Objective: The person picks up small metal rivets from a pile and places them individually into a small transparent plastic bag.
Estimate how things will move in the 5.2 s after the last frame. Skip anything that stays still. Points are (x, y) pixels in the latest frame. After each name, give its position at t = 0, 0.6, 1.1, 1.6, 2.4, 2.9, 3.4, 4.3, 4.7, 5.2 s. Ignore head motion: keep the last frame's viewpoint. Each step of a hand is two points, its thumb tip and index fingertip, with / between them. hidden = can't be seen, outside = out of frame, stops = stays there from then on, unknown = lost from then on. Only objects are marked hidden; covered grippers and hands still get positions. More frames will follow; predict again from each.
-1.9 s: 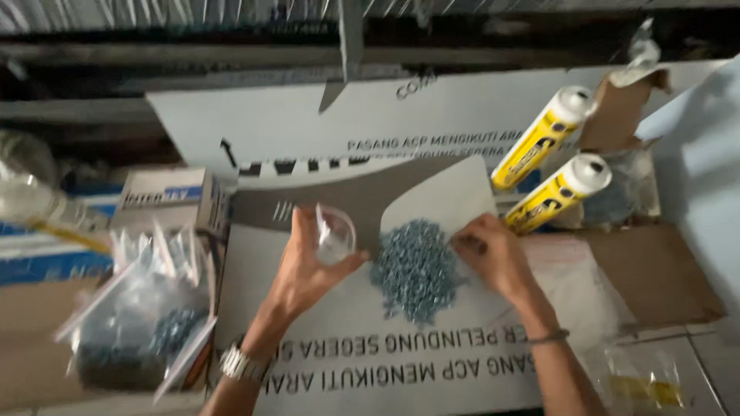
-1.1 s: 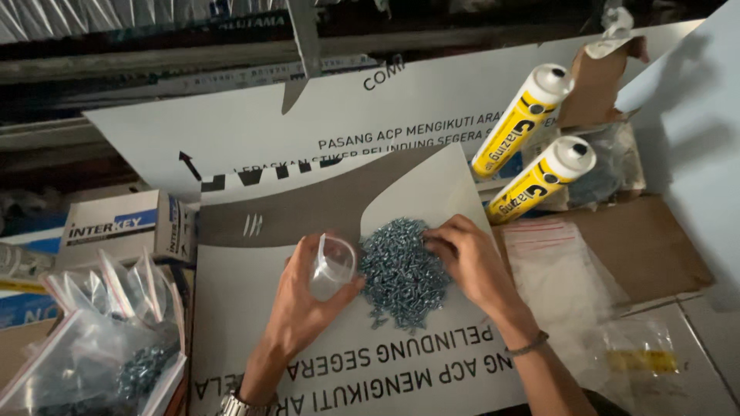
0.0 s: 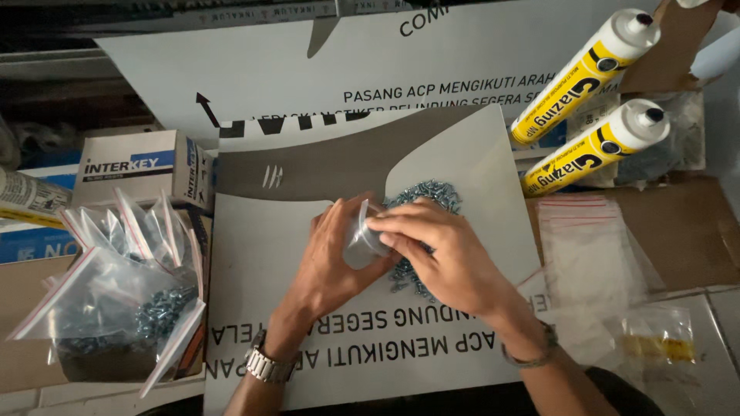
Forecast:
small clear zip bag: (365, 235) (325, 196) (326, 208) (335, 211) (350, 210) (361, 206) (340, 206) (340, 206) (351, 204) (353, 206)
small metal rivet: hidden hidden hidden hidden hidden hidden hidden (450, 183) (359, 184) hidden
left hand: (396, 264)/(374, 203) (359, 227)/(326, 158) (361, 227)/(329, 177) (366, 232)/(334, 180) (372, 234)/(347, 177) (367, 238)/(350, 188) (357, 239)/(332, 182) (359, 235)/(332, 182) (361, 234)/(338, 184) (362, 236)/(337, 187)
right hand: (387, 232)/(368, 226) (451, 200)/(445, 188) (451, 202)/(453, 195) (455, 203)/(455, 195) (367, 224)/(360, 206) (369, 231)/(378, 234) (470, 175)/(453, 162) (453, 179)/(451, 178) (363, 184)/(357, 170) (380, 191)/(363, 176)

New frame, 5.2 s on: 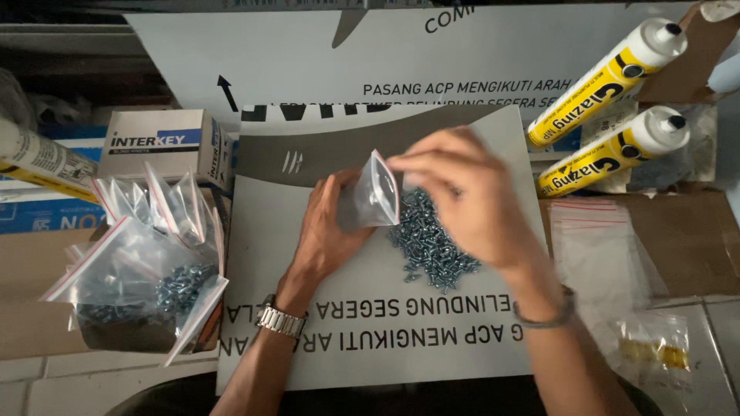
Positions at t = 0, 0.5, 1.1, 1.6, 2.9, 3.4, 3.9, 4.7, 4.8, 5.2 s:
small clear zip bag: (373, 194) (375, 194) (374, 194) (376, 193) (367, 193) (356, 201) (364, 208) (340, 192) (342, 190) (350, 196)
small metal rivet: hidden hidden hidden hidden hidden (481, 226) (393, 196) hidden hidden hidden
small metal rivet: hidden hidden hidden hidden hidden hidden hidden (486, 248) (490, 246) (407, 181)
left hand: (379, 224)/(359, 175) (375, 226)/(357, 172) (374, 227)/(358, 170) (372, 227)/(357, 172) (378, 229)/(351, 158) (394, 241)/(355, 167) (402, 241)/(360, 174) (381, 219)/(329, 159) (381, 219)/(330, 158) (385, 225)/(342, 168)
right hand: (408, 178)/(394, 162) (482, 198)/(470, 186) (484, 202)/(486, 196) (474, 203)/(472, 197) (470, 213)/(464, 199) (482, 226)/(478, 217) (404, 198)/(399, 184) (491, 251)/(487, 240) (493, 254)/(492, 241) (411, 185)/(412, 181)

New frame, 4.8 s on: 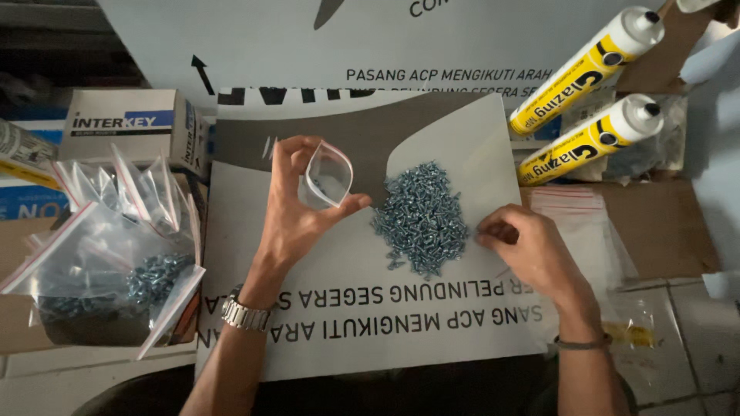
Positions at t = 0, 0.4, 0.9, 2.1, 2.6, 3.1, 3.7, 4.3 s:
small clear zip bag: (327, 176) (336, 182) (338, 184) (357, 157) (362, 154) (364, 162) stops
small metal rivet: (475, 233) (395, 165) hidden hidden hidden hidden hidden hidden
left hand: (367, 205)/(315, 143) (372, 211)/(327, 153) (379, 216)/(330, 150) (399, 184)/(355, 122) (402, 186)/(360, 119) (402, 191)/(363, 132) (403, 194)/(364, 135) (401, 195)/(364, 139)
right hand: (478, 241)/(477, 229) (399, 170)/(400, 166) (459, 196)/(441, 182) (448, 157)/(450, 154) (449, 144)/(441, 138) (450, 181)/(444, 178) (447, 187)/(442, 174) (449, 146)/(448, 132)

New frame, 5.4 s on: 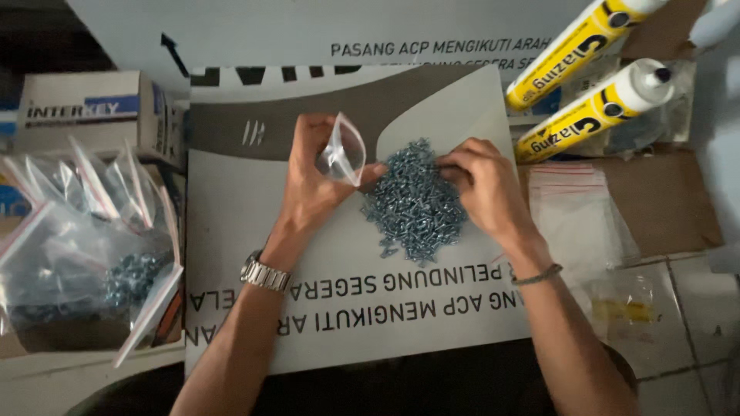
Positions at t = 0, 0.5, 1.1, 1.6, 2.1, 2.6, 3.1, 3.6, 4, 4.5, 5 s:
small clear zip bag: (342, 151) (340, 151) (340, 148) (354, 145) (328, 136) (322, 134) (317, 135) (312, 136) (330, 133) (339, 134) (331, 136)
small metal rivet: hidden hidden hidden hidden hidden hidden hidden (451, 153) (377, 97) hidden hidden
left hand: (386, 174)/(341, 123) (387, 173)/(341, 128) (384, 168)/(330, 121) (400, 160)/(353, 111) (371, 158)/(320, 107) (366, 153)/(312, 106) (358, 156)/(305, 108) (359, 156)/(306, 110) (377, 159)/(322, 102) (386, 161)/(336, 104) (377, 167)/(327, 107)
right hand: (439, 171)/(434, 166) (451, 168)/(445, 153) (439, 144)/(439, 128) (359, 147)/(353, 129) (464, 170)/(441, 150) (437, 162)/(436, 157) (446, 162)/(446, 157) (454, 156)/(449, 146) (380, 110)/(373, 94) (350, 112)/(334, 107) (440, 153)/(431, 139)

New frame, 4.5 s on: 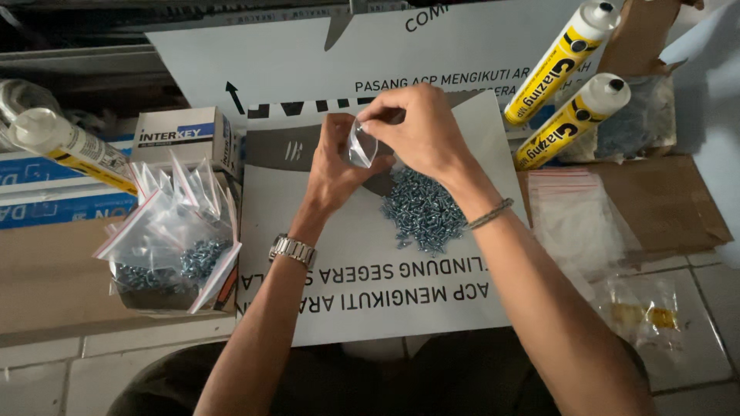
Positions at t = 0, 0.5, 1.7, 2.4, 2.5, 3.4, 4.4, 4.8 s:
small clear zip bag: (361, 144) (354, 145) (350, 147) (347, 148) (348, 149) (351, 150) (346, 153) (341, 152)
small metal rivet: hidden hidden hidden hidden (461, 193) (417, 137) hidden hidden
left hand: (398, 163)/(358, 123) (390, 167)/(351, 125) (386, 174)/(346, 129) (382, 173)/(343, 130) (382, 176)/(342, 130) (387, 179)/(345, 130) (378, 181)/(341, 136) (375, 181)/(337, 134)
right hand: (367, 123)/(356, 119) (447, 162)/(438, 152) (373, 120)/(366, 118) (459, 196)/(461, 192) (461, 197)/(459, 189) (419, 143)/(414, 138) (446, 171)/(444, 161) (472, 192)/(471, 192)

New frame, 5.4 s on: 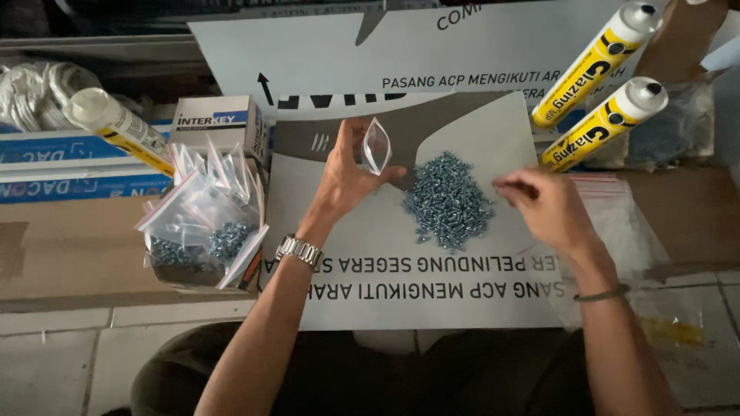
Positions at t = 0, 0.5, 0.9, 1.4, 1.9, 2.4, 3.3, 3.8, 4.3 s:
right hand: (494, 193)/(494, 194) (392, 147)/(387, 143) (499, 209)/(487, 196) (492, 205)/(490, 201) (482, 177)/(489, 179) (399, 136)/(393, 138) (490, 208)/(490, 202) (494, 206)/(492, 195) (406, 140)/(412, 126)

